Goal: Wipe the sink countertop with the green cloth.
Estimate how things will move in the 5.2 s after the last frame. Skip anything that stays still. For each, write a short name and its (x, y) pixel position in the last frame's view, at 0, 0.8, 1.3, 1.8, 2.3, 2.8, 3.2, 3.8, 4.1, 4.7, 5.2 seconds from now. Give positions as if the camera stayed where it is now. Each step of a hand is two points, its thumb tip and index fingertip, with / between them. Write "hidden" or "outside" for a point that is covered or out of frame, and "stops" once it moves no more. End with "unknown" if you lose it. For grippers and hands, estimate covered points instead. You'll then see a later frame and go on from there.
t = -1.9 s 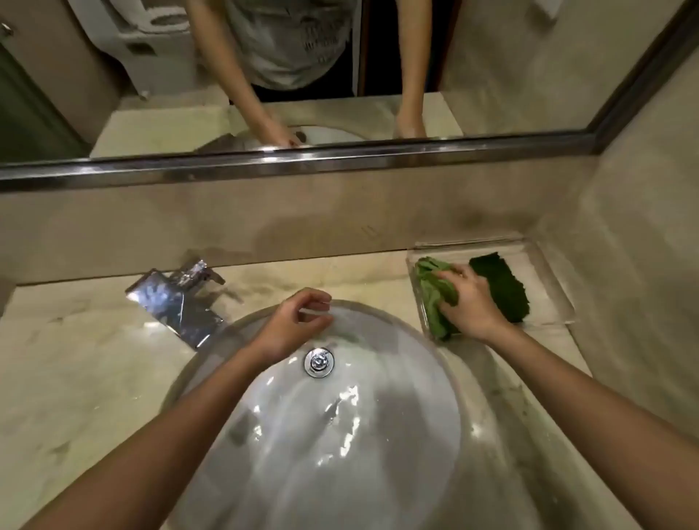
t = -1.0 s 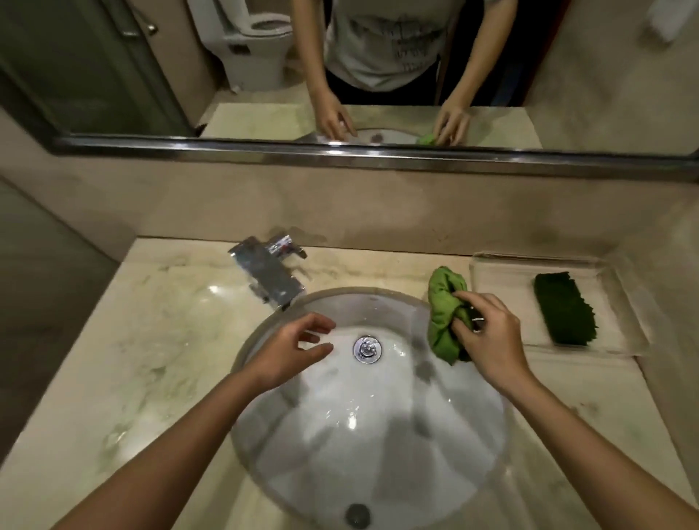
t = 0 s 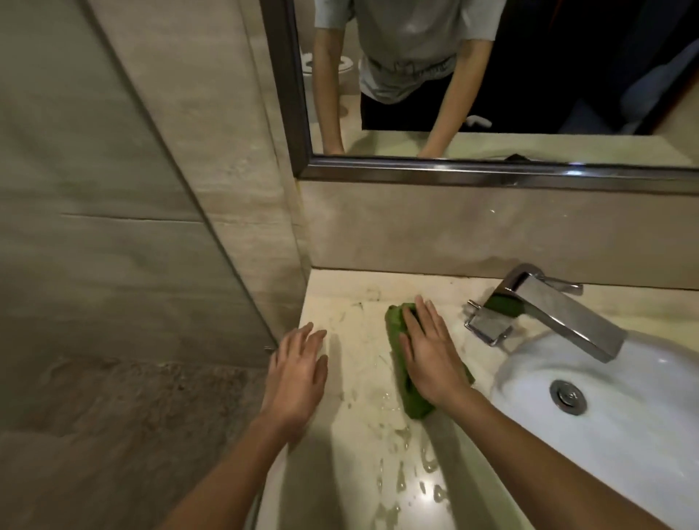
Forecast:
light green cloth: (415, 358) (421, 363) (424, 349) (401, 336) (377, 325) (419, 342) (418, 343) (359, 315) (375, 314) (348, 342) (426, 348)
left hand: (323, 353)/(321, 332) (330, 342)/(328, 318) (328, 343)/(331, 321) (325, 296)/(326, 277) (318, 302)/(326, 281) (317, 302)/(327, 281) (318, 301)/(328, 281) (272, 307)/(282, 288) (270, 319)/(279, 300) (267, 330)/(277, 310) (343, 306)/(349, 289)
right hand: (402, 325)/(406, 296) (396, 337)/(388, 315) (401, 315)/(406, 299) (382, 314)/(388, 287) (363, 308)/(360, 291) (403, 324)/(400, 303) (401, 327)/(397, 303) (341, 300)/(339, 281) (357, 299)/(354, 280) (328, 329)/(318, 308) (406, 332)/(401, 309)

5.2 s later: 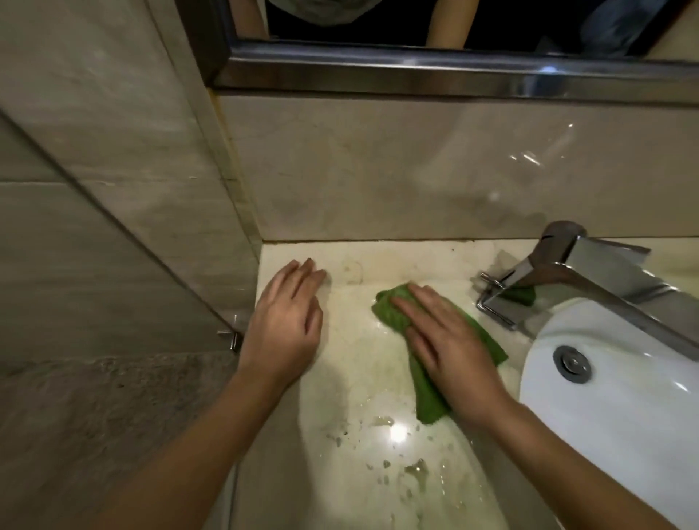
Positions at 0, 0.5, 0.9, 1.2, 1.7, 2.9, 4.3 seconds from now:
light green cloth: (435, 348) (454, 338) (457, 342) (486, 394) (447, 346) (384, 415) (421, 478)
left hand: (314, 298)/(320, 270) (312, 298)/(320, 269) (312, 296)/(321, 269) (312, 294)/(321, 268) (312, 295)/(321, 269) (199, 382)/(219, 346) (322, 378)/(334, 339)
right hand: (406, 327)/(395, 295) (426, 315)/(418, 284) (432, 320)/(421, 293) (457, 368)/(443, 336) (420, 330)/(411, 299) (352, 394)/(340, 357) (392, 452)/(374, 413)

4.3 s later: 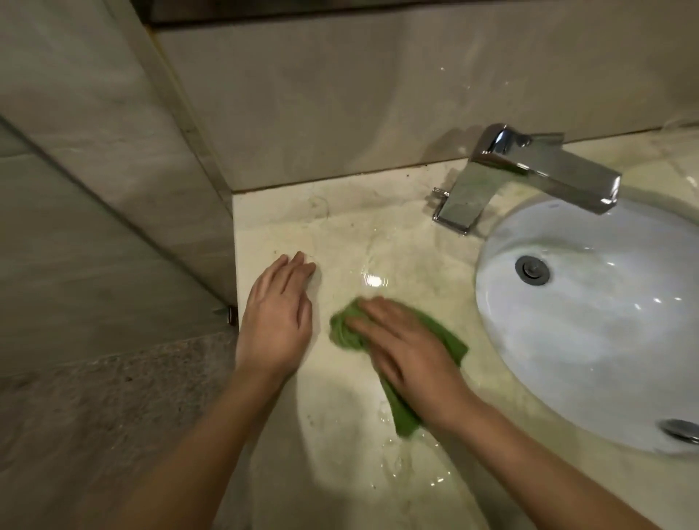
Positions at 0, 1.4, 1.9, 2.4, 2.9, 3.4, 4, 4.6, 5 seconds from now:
light green cloth: (398, 355) (523, 429) (460, 394) (438, 436) (460, 529) outside outside outside outside
left hand: (302, 292)/(309, 262) (321, 387)/(323, 344) (323, 385)/(327, 344) (327, 386)/(328, 341) (320, 385)/(327, 348) (204, 437)/(235, 411) (194, 440)/(220, 408) (288, 432)/(310, 388) (292, 433)/(311, 394)
right hand: (371, 340)/(352, 314) (490, 402)/(472, 368) (432, 379)/(421, 345) (404, 419)/(385, 386) (418, 513)/(395, 457) (398, 503)/(385, 450) (271, 515)/(253, 475) (368, 514)/(353, 470) (382, 516)/(367, 472)

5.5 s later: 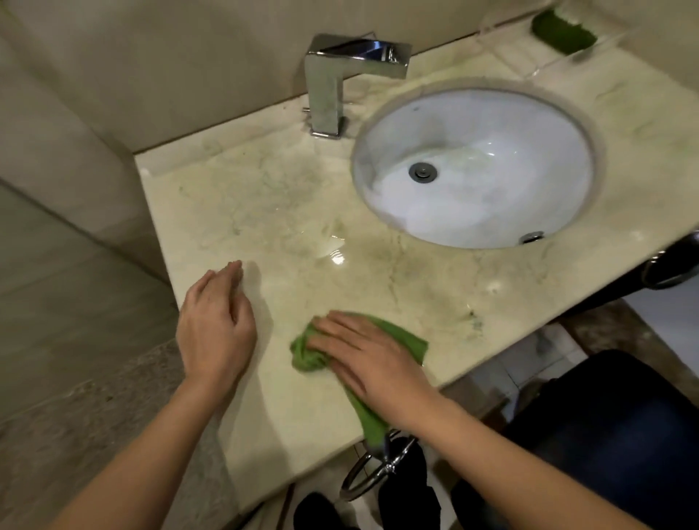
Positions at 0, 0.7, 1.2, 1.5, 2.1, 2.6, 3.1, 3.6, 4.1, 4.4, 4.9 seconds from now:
light green cloth: (363, 366) (444, 271) (413, 292) (454, 281) (586, 263) (524, 292) (543, 291) (562, 275) (593, 240) (613, 222) (609, 245)
left hand: (235, 293)/(235, 264) (319, 259)/(316, 234) (316, 259)/(316, 234) (314, 258)/(314, 233) (421, 253)/(415, 236) (416, 251)/(416, 233) (414, 251)/(415, 232) (478, 251)/(473, 243) (521, 235)/(510, 238) stops
right hand: (327, 361)/(309, 337) (418, 262)/(405, 240) (384, 282)/(368, 262) (422, 275)/(410, 251) (556, 247)/(545, 225) (497, 285)/(481, 265) (517, 286)/(499, 269) (533, 258)/(519, 236) (570, 219)/(552, 209) (587, 201)/(568, 197) (582, 229)/(564, 212)

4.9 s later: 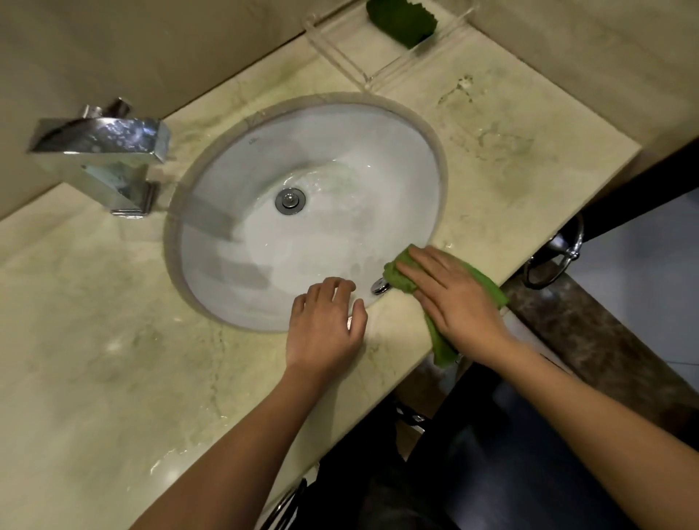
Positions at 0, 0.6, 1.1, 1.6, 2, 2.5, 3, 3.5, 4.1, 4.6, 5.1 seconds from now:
light green cloth: (442, 297) (465, 274) (492, 222) (494, 203) (501, 204) (532, 178) (536, 137) (501, 102) (445, 128) (480, 119) (475, 87)
left hand: (354, 304)/(350, 293) (352, 300)/(345, 285) (411, 251)/(399, 241) (419, 245)/(405, 240) (419, 244)/(409, 238) (445, 171)/(430, 161) (449, 154)/(432, 141) (394, 169)/(379, 168) (370, 179)/(360, 172) (404, 124)/(405, 111) (429, 75)/(440, 53)
right hand: (414, 286)/(402, 261) (440, 264)/(434, 233) (468, 215)/(451, 196) (466, 196)/(451, 176) (474, 195)/(459, 176) (504, 173)/(487, 154) (512, 128)/(496, 105) (478, 88)/(474, 68) (421, 118)/(408, 97) (457, 105)/(447, 86) (461, 66)/(465, 49)

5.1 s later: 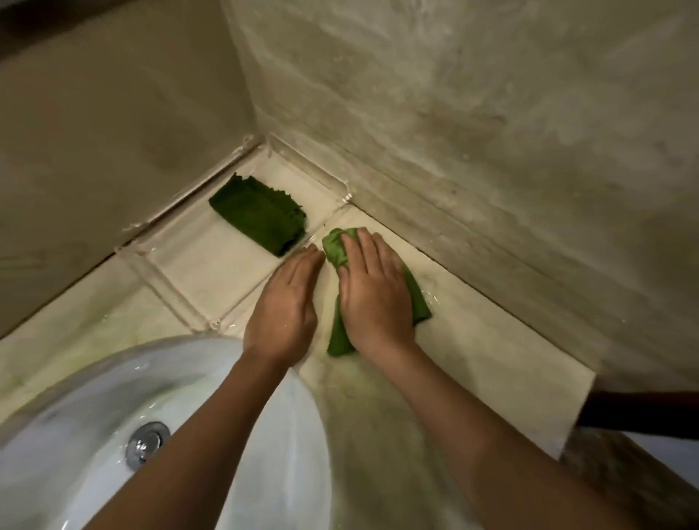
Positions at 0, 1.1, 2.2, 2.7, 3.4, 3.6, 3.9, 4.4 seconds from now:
light green cloth: (369, 290) (472, 373) (513, 433) (469, 409) (344, 361) (377, 288) (326, 351) (308, 352)
left hand: (304, 287)/(316, 252) (299, 290)/(322, 258) (302, 282)/(324, 258) (306, 281)/(325, 262) (246, 368)/(272, 342) (245, 359)/(268, 341) (219, 397)/(243, 371) (181, 426)/(208, 399)
right hand: (345, 268)/(350, 239) (459, 338)/(472, 308) (481, 403)/(465, 360) (437, 378)/(421, 339) (306, 342)/(289, 310) (345, 266)/(337, 237) (288, 343)/(267, 307) (269, 345)/(259, 311)

